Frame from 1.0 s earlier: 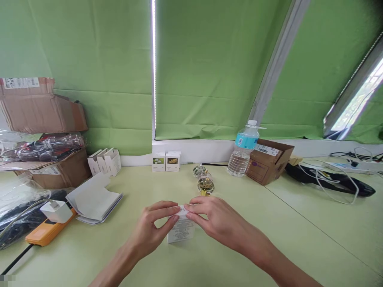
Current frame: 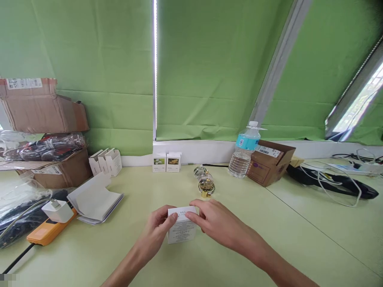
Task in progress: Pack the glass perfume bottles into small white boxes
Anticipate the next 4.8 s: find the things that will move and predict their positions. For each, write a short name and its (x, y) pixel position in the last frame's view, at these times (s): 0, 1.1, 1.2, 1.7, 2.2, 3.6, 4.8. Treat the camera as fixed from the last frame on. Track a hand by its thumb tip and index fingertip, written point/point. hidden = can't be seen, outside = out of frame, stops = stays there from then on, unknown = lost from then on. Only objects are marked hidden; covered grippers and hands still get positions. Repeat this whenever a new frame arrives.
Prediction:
small white perfume box with flower picture: (182, 225) (180, 227) (180, 225) (172, 213) (164, 195) (162, 163) (158, 162)
left hand: (179, 212)/(185, 215) (187, 241)/(178, 213) (183, 232)/(178, 211) (173, 218)/(171, 211) (153, 200)/(156, 202) (162, 204)/(162, 211) (161, 205)/(163, 212)
right hand: (190, 211)/(197, 223) (182, 230)/(175, 215) (184, 224)/(175, 206) (183, 218)/(173, 198) (175, 200)/(167, 184) (160, 169)/(159, 156) (150, 169)/(153, 156)

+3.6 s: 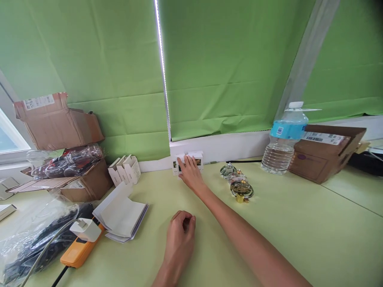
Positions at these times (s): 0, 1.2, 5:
right hand: (181, 173)/(179, 159) (171, 174)/(172, 159) (201, 269)/(179, 245)

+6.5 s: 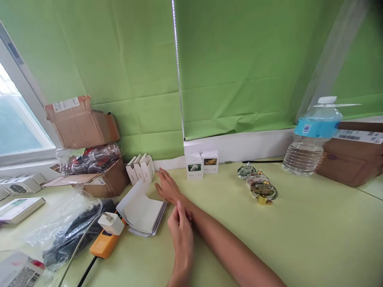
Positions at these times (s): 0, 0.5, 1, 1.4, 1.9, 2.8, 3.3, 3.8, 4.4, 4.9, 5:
small white box with open lid: (148, 168) (148, 168) (148, 168) (148, 168) (148, 167) (155, 169) (172, 185) (191, 201) (229, 222) (234, 227) (232, 227)
left hand: (181, 204)/(188, 220) (179, 203)/(185, 218) (180, 203)/(184, 220) (183, 203)/(186, 220) (181, 202)/(186, 220) (185, 203)/(188, 221) (187, 206)/(184, 210) unknown
right hand: (158, 186)/(156, 172) (154, 189)/(148, 171) (149, 190)/(141, 178) (152, 187)/(148, 187) (152, 178)/(147, 166) (156, 176)/(159, 173) (175, 176)/(177, 180) (188, 200)/(190, 207) (242, 247)/(232, 213) (247, 250)/(234, 229) (249, 251)/(235, 229)

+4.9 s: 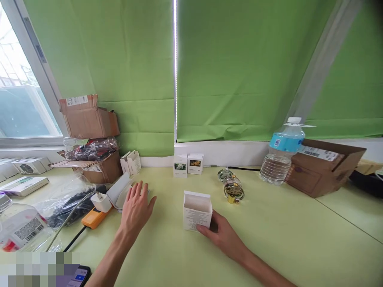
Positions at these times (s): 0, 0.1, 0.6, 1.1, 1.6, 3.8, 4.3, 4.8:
small white box with open lid: (197, 213) (196, 213) (196, 212) (197, 212) (196, 212) (205, 205) stops
white cardboard insert sheet: (128, 197) (128, 196) (131, 194) (132, 194) (126, 183) (188, 233) (186, 224) (188, 229)
left hand: (154, 199)/(149, 188) (149, 203)/(144, 196) (143, 202)/(139, 204) (140, 202)/(140, 208) (138, 192)/(137, 196) (163, 224)/(159, 202) (193, 220)/(190, 214) (194, 226)/(193, 223)
right hand: (199, 227)/(195, 213) (199, 228)/(195, 214) (198, 227)/(194, 214) (197, 226)/(194, 215) (197, 227)/(194, 214) (210, 233)/(200, 225) (219, 226)/(201, 222) (197, 243)/(198, 230)

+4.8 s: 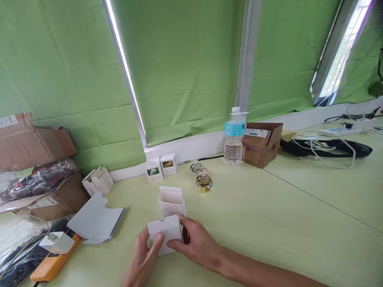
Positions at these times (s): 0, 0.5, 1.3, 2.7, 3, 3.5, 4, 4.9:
small white box with open lid: (172, 204) (172, 204) (166, 202) (172, 232) (171, 234) (174, 232) (175, 231) (176, 228)
white cardboard insert sheet: (165, 234) (163, 242) (168, 232) (178, 192) stops
left hand: (164, 231)/(167, 226) (150, 203)/(137, 189) (169, 214)/(167, 203) (172, 224)/(171, 204) (173, 227)/(171, 204) (173, 225)/(171, 201) (172, 225)/(171, 205) (171, 221)/(165, 213)
right hand: (170, 246)/(171, 232) (171, 252)/(172, 241) (172, 240)/(169, 231) (179, 197)/(179, 193) (179, 197)/(179, 193) (181, 195)/(181, 192) (181, 195)/(184, 197) (183, 197)/(185, 198)

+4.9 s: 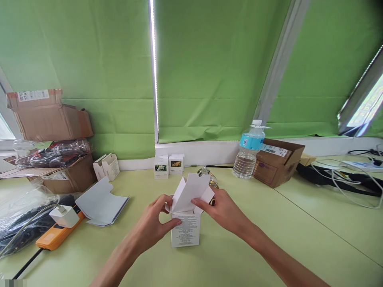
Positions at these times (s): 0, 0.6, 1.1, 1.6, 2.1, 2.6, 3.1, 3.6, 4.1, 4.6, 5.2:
white cardboard insert sheet: (191, 194) (191, 196) (192, 195) (191, 197) (190, 198) (187, 202) (185, 209) (187, 215) (186, 215) stops
left hand: (179, 220)/(174, 211) (179, 222)/(177, 206) (179, 210)/(179, 207) (182, 214)/(181, 209) (182, 215)/(182, 207) (181, 212)/(182, 206) (181, 210)/(183, 203) (182, 213)/(184, 211) (180, 226)/(176, 212) (181, 226)/(177, 213) (179, 225)/(181, 206)
right hand: (195, 199)/(196, 201) (196, 199)/(197, 203) (194, 198)/(199, 204) (193, 200)/(192, 196) (193, 201)/(192, 199) (194, 201)/(195, 204) (193, 203)/(196, 211) (193, 209)/(194, 214) (195, 214)/(192, 216) (196, 213)/(189, 217) (195, 219)/(191, 225)

